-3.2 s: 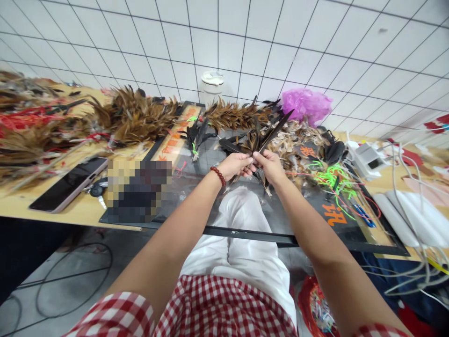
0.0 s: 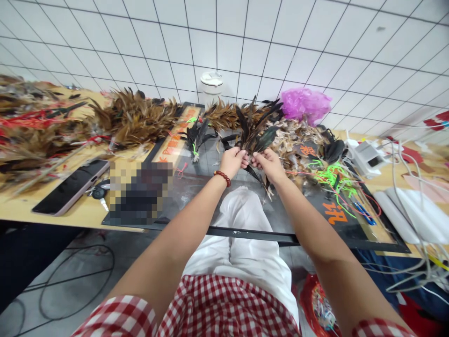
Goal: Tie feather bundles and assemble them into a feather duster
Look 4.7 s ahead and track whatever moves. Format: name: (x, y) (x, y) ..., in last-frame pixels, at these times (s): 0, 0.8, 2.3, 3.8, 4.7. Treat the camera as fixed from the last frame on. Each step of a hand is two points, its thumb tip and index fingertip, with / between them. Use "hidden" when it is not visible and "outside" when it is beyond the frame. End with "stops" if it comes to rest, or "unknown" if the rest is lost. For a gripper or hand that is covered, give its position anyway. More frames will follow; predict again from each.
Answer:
black feather bundle: (251, 126) (238, 124) (240, 128) (224, 123) (246, 129)
broad black feather: hidden (261, 146) (261, 146) (254, 136) (277, 128)
left hand: (247, 152)/(247, 156) (241, 147)/(243, 151) (242, 152)/(244, 156) (230, 144)/(234, 147) (249, 152)/(250, 156)
right hand: (253, 152)/(256, 157) (251, 177)/(257, 175) (259, 184)/(259, 183) (266, 155)/(264, 153) (256, 152)/(258, 159)

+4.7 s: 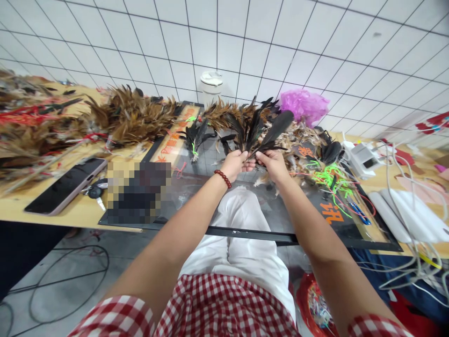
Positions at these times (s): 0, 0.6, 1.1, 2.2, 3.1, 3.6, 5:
black feather bundle: (246, 129) (249, 126) (246, 126) (251, 123) (249, 121) (219, 115) (247, 121)
left hand: (248, 152)/(249, 156) (246, 152)/(248, 156) (245, 151)/(247, 155) (251, 148)/(250, 154) (252, 148)/(251, 154) (229, 141)/(232, 148) (242, 148)/(244, 153)
right hand: (256, 153)/(258, 159) (261, 146)/(260, 153) (260, 151)/(260, 150) (272, 143)/(269, 142) (245, 161)/(254, 139) (261, 160)/(261, 160) (265, 160)/(267, 161)

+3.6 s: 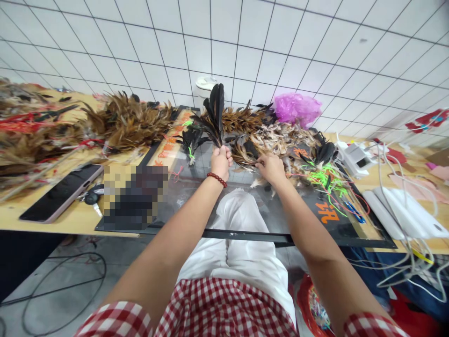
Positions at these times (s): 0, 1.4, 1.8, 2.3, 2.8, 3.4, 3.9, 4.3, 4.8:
black feather bundle: (214, 120) (242, 125) (236, 123) (239, 124) (247, 129) (233, 121) (238, 124) (233, 122) (246, 130)
black feather: (252, 150) (250, 150) (273, 131) (283, 135) (270, 139) hidden hidden hidden hidden
black feather: hidden hidden hidden hidden hidden hidden (278, 137) (290, 132) (270, 144)
left hand: (225, 145)/(228, 151) (237, 151)/(240, 156) (236, 150)/(239, 155) (239, 151)/(242, 156) (244, 155)/(246, 160) (237, 145)/(238, 151) (240, 147)/(242, 151) (239, 148)/(240, 152) (245, 155)/(245, 160)
right hand: (258, 163)/(257, 162) (261, 162)/(263, 163) (262, 150)/(265, 155) (265, 148)/(268, 152) (256, 152)/(259, 155) (271, 148)/(270, 149) (262, 152)/(265, 156) (274, 143)/(279, 151) (253, 154)/(258, 157)

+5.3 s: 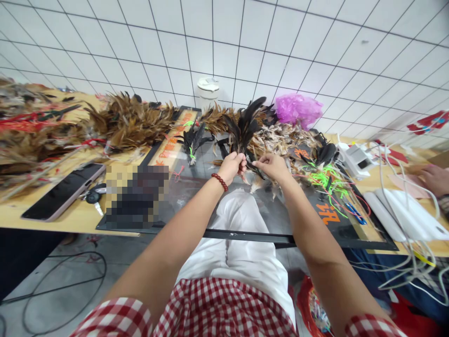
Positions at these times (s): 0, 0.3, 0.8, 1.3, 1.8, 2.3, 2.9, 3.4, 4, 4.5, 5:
black feather bundle: (243, 128) (234, 127) (240, 129) (253, 132) (243, 127) (266, 134) (233, 121) (215, 117) (254, 131) (260, 131) (249, 164)
small dark feather: (255, 169) (264, 148) (270, 145) (270, 145) hidden hidden hidden hidden hidden hidden hidden
left hand: (245, 155)/(244, 160) (238, 153)/(240, 156) (242, 155)/(245, 159) (249, 158)/(247, 163) (247, 152)/(245, 158) (259, 165)/(255, 170) (238, 147)/(239, 153) (226, 143)/(229, 148) (249, 157)/(247, 162) (251, 158)/(250, 162) (235, 131)/(243, 133)
right hand: (253, 163)/(259, 165) (257, 159)/(262, 165) (256, 152)/(261, 153) (253, 152)/(259, 153) (261, 147)/(262, 151) (257, 153)/(247, 158) (257, 155)/(257, 156) (266, 148)/(267, 152) (251, 154)/(257, 157) (250, 161)/(239, 153) (238, 142)/(241, 149)

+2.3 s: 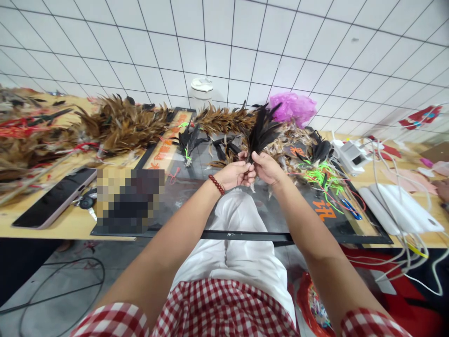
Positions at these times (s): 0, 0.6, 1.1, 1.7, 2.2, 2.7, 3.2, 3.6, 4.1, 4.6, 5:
black feather bundle: (260, 134) (227, 122) (209, 118) (248, 131) (255, 131) (244, 164) (231, 175) (231, 182) (230, 179) (230, 183) (228, 180)
left hand: (254, 164)/(251, 170) (233, 148)/(234, 153) (221, 143)/(224, 148) (244, 156)/(243, 161) (246, 158)/(246, 161) (229, 131)/(237, 133) (236, 144)/(236, 153) (251, 154)/(245, 163) (237, 148)/(237, 155) (245, 152)/(243, 161) (239, 149)/(238, 156)
right hand: (251, 153)/(242, 158) (252, 154)/(253, 155) (261, 147)/(262, 151) (246, 154)/(252, 157) (245, 161)/(234, 153) (233, 142)/(235, 149) (238, 157)/(242, 166) (243, 151)/(235, 147) (329, 165)/(327, 166) (323, 171)/(323, 171) unknown

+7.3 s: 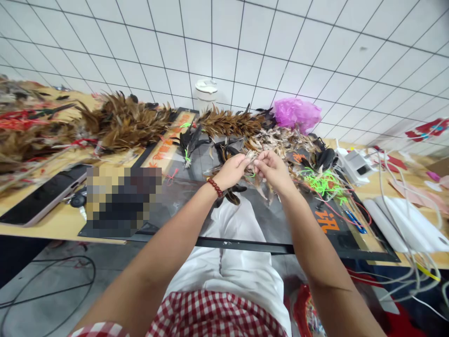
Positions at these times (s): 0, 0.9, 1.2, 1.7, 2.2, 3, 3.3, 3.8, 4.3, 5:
black feather bundle: (234, 183) (234, 186) (232, 184) (231, 182) (232, 182) (235, 189) (236, 192) (232, 193) (232, 191) (233, 185)
green tie string: (258, 161) (288, 153) hidden hidden hidden hidden hidden hidden hidden hidden
green tie string: hidden hidden hidden (336, 172) (358, 151) (252, 160) (256, 165) (257, 175) (256, 166) (256, 161)
left hand: (252, 159)/(247, 166) (247, 150)/(243, 159) (243, 151)/(240, 158) (239, 149)/(237, 157) (238, 151)/(238, 157) (256, 161)/(251, 170) (260, 165)/(256, 173) (256, 177)/(253, 184) (259, 165)/(252, 173) (256, 163)/(253, 170)
right hand: (250, 162)/(257, 162) (301, 152)/(299, 158) (338, 170)/(340, 166) (338, 168)/(337, 171) (363, 142)/(364, 146) (253, 161)/(250, 158) (255, 158)/(256, 159) (262, 166)/(262, 169) (256, 166)/(260, 170) (262, 159)/(262, 160)

